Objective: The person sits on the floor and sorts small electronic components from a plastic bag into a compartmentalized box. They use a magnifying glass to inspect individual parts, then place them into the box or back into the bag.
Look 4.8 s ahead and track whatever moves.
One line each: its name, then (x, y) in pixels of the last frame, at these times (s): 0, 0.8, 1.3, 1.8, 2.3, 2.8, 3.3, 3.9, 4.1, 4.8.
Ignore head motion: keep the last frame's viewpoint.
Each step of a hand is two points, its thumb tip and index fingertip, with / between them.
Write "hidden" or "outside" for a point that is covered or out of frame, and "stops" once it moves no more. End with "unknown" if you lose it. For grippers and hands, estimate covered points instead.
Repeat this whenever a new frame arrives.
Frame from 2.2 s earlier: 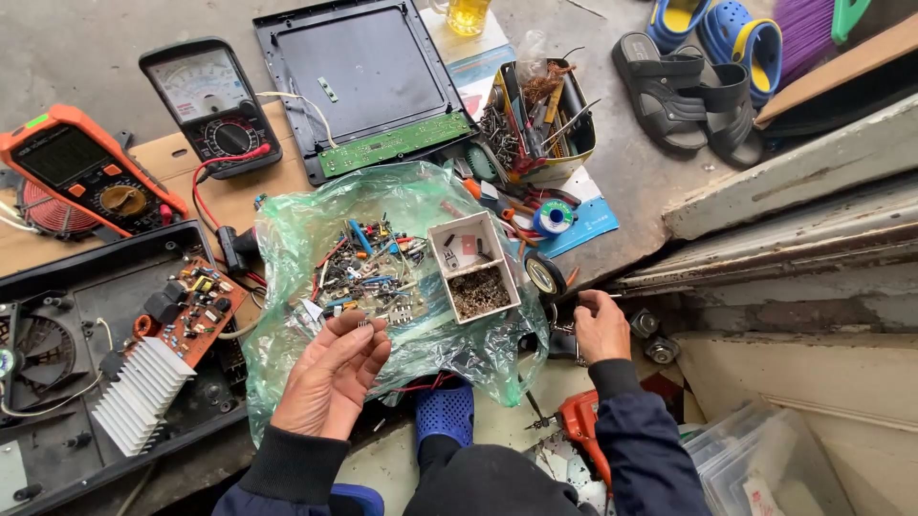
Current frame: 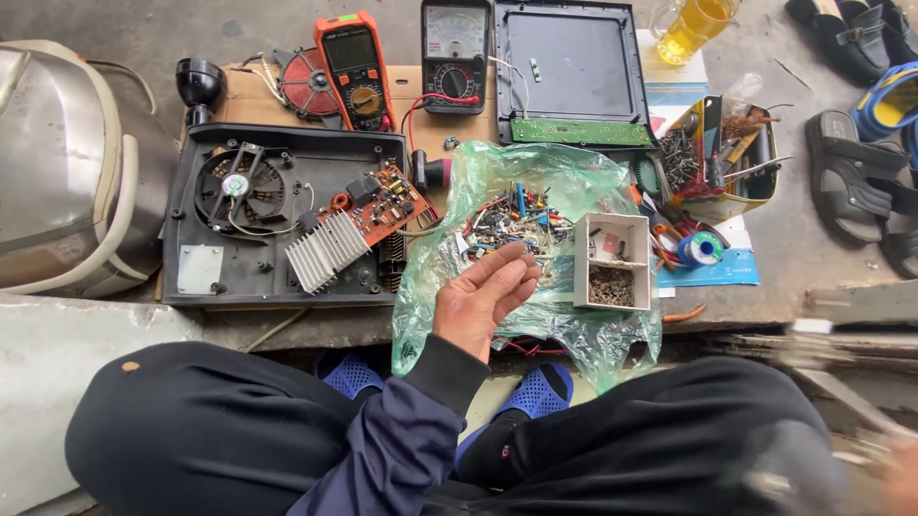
magnifying glass on helping-hands stand: (818, 416) (590, 222) (598, 228) (602, 235) (592, 240) (537, 258) (454, 284) stops
tiny electronic component with metal leads: (528, 255) (480, 253) (468, 282) (473, 284) (461, 267) (450, 260) hidden hidden hidden hidden
left hand: (517, 272)/(518, 248) (480, 284)/(471, 240) (457, 296)/(455, 282) (461, 299)/(464, 282) (449, 276)/(458, 268) (436, 270)/(450, 259) (435, 279)/(443, 265) (440, 285)/(444, 269) (442, 287)/(444, 271) (444, 297)/(448, 280)
right hand: (860, 422)/(876, 478) (580, 308)/(571, 280) (582, 308)/(573, 286) (586, 310)/(576, 287) (577, 313)/(569, 291) (535, 335)/(530, 304) (481, 360)/(475, 329) (479, 359)/(473, 328) (479, 359)/(473, 329) (471, 361)/(464, 334)

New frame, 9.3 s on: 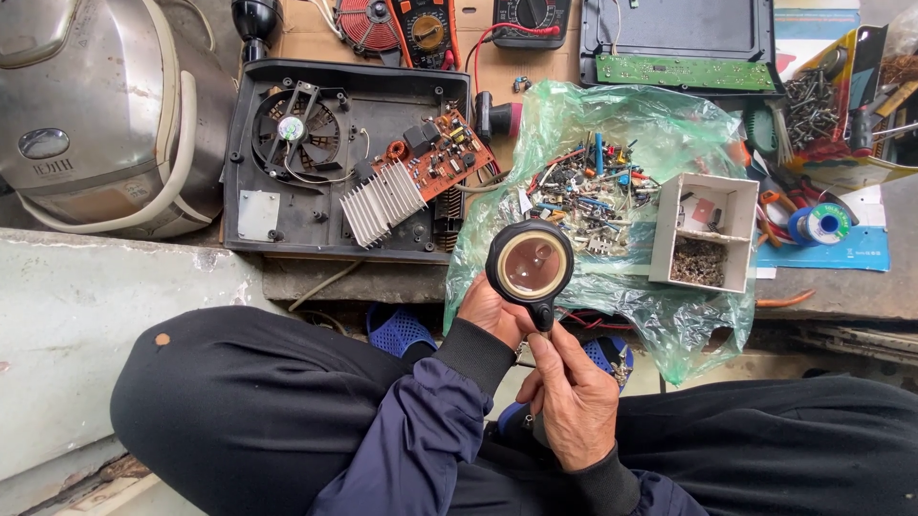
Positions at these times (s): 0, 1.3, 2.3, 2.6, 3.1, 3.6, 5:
magnifying glass on helping-hands stand: (531, 265) (564, 269) (583, 303) (603, 308) (798, 214) hidden outside
left hand: (521, 273)/(527, 261) (532, 264)/(538, 251) (635, 51)/(646, 34) (646, 46)/(659, 21) (584, 159)/(588, 155) (609, 191)/(614, 179) (577, 184)/(575, 191)
right hand: (537, 347)/(532, 314) (564, 349)/(559, 325) (617, 309)/(612, 294) (621, 326)/(615, 312) (743, 290)/(730, 270) unknown

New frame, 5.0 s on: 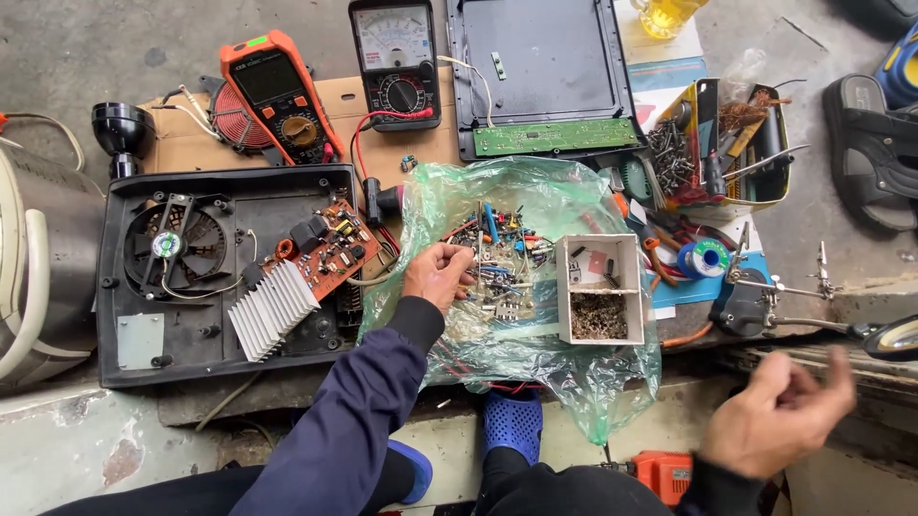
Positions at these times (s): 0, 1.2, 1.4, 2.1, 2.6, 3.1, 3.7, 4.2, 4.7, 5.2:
small black electronic component: hidden hidden hidden (538, 264) (521, 299) (521, 301) (527, 294) (521, 298) (516, 301) (537, 108)
left hand: (468, 255)/(468, 259) (451, 331)/(445, 310) (450, 330)/(444, 308) (450, 329)/(445, 309) (447, 324)/(450, 315) (517, 279)/(518, 279) (533, 255)/(538, 244) (536, 254)/(542, 255) (523, 251)/(519, 250) (459, 283)/(471, 272)
right hand: (769, 354)/(810, 341) (546, 280)/(555, 261) (540, 282)/(548, 265) (533, 270)/(541, 265) (527, 301)/(529, 298) (529, 307)/(510, 315) (535, 297)/(526, 290) (533, 303)/(523, 296) (526, 307)/(515, 304) (545, 118)/(540, 111)

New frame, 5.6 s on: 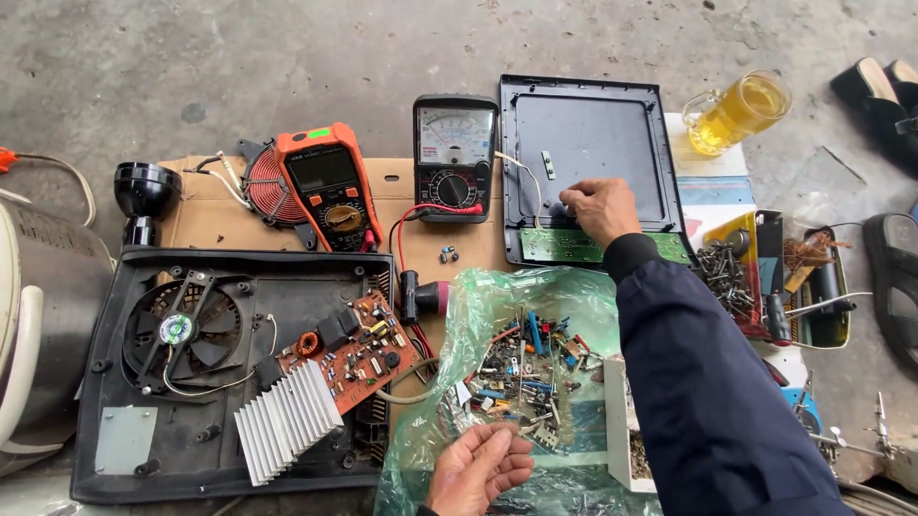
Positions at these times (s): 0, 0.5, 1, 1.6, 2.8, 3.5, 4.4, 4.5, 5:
left hand: (499, 435)/(513, 429) (503, 429)/(518, 417) (554, 473)/(552, 464) (579, 510)/(587, 472) (479, 491)/(462, 436) (484, 490)/(468, 436) (480, 460)/(462, 405) (481, 460)/(462, 403) (488, 466)/(470, 424)
right hand: (567, 194)/(566, 194) (659, 373)/(623, 360) (613, 463)/(570, 445) (602, 466)/(557, 452) (636, 495)/(582, 467) (658, 478)/(604, 446) (688, 349)/(653, 330) (645, 287)/(628, 272) (531, 169)/(534, 165)

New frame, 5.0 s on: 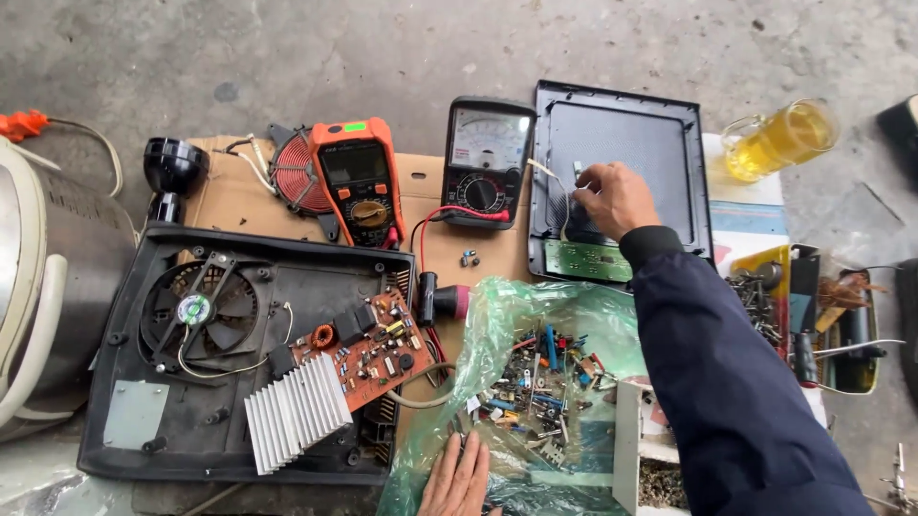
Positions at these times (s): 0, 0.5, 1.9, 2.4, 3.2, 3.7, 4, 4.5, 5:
long blue electronic component: (551, 347) (551, 347) (543, 348) (527, 344) (539, 350) (543, 417) (668, 441) (664, 473) (664, 473)
left hand: (504, 499)/(489, 452) (486, 477)/(494, 451) (560, 356)/(534, 350) (530, 351)/(525, 346) (556, 363)/(545, 354) (565, 419)/(559, 397) (685, 439)/(681, 430) (528, 377)/(533, 352) (519, 393)/(516, 391)
right hand: (578, 193)/(581, 188) (590, 197)/(591, 195) (577, 491)/(588, 471) (580, 485)/(589, 462) (582, 406)/(571, 401) (589, 437)/(578, 409) (563, 457)/(555, 441) (582, 468)/(566, 453) (571, 460)/(564, 449)

